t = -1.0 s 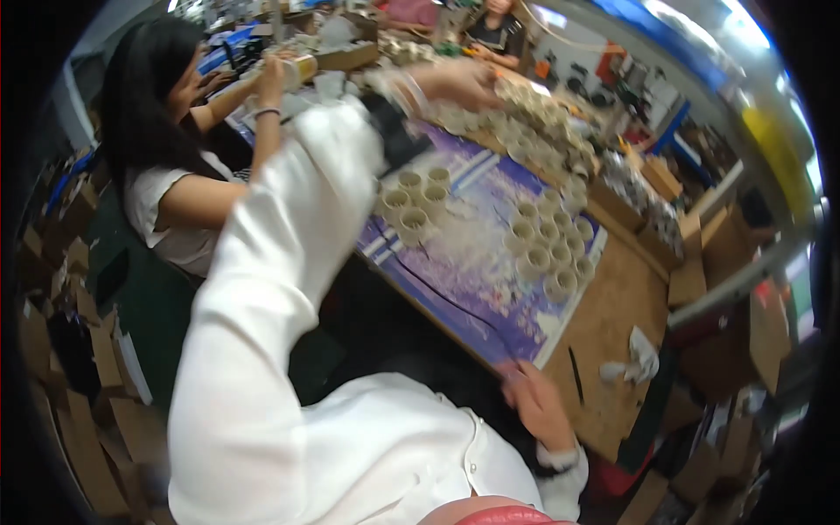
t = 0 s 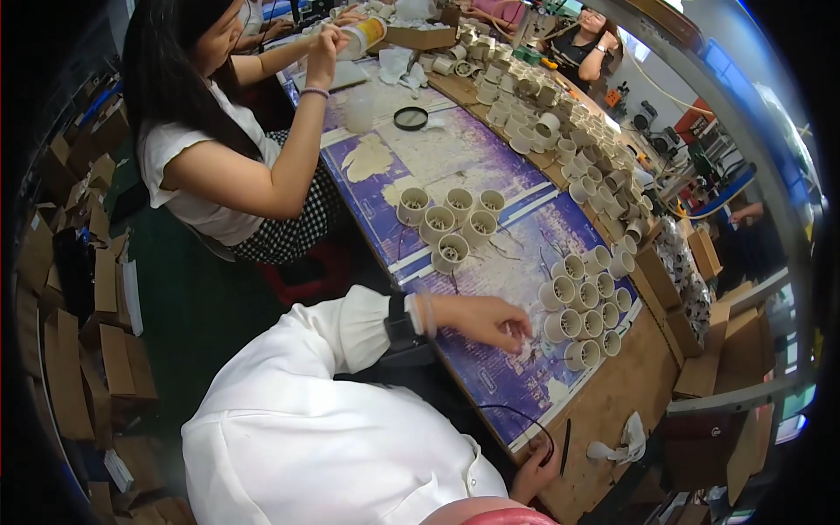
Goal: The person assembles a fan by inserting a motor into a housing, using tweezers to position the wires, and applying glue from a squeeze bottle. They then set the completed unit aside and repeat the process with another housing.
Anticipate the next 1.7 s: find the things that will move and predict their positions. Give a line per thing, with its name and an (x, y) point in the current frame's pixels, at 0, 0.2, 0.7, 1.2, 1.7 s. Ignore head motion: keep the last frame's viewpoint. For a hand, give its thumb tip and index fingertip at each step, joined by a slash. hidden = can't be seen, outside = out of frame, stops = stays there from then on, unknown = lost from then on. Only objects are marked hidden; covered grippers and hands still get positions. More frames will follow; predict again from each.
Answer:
left hand: (516, 354)/(528, 340) (500, 340)/(508, 329) (498, 335)/(511, 324) stops

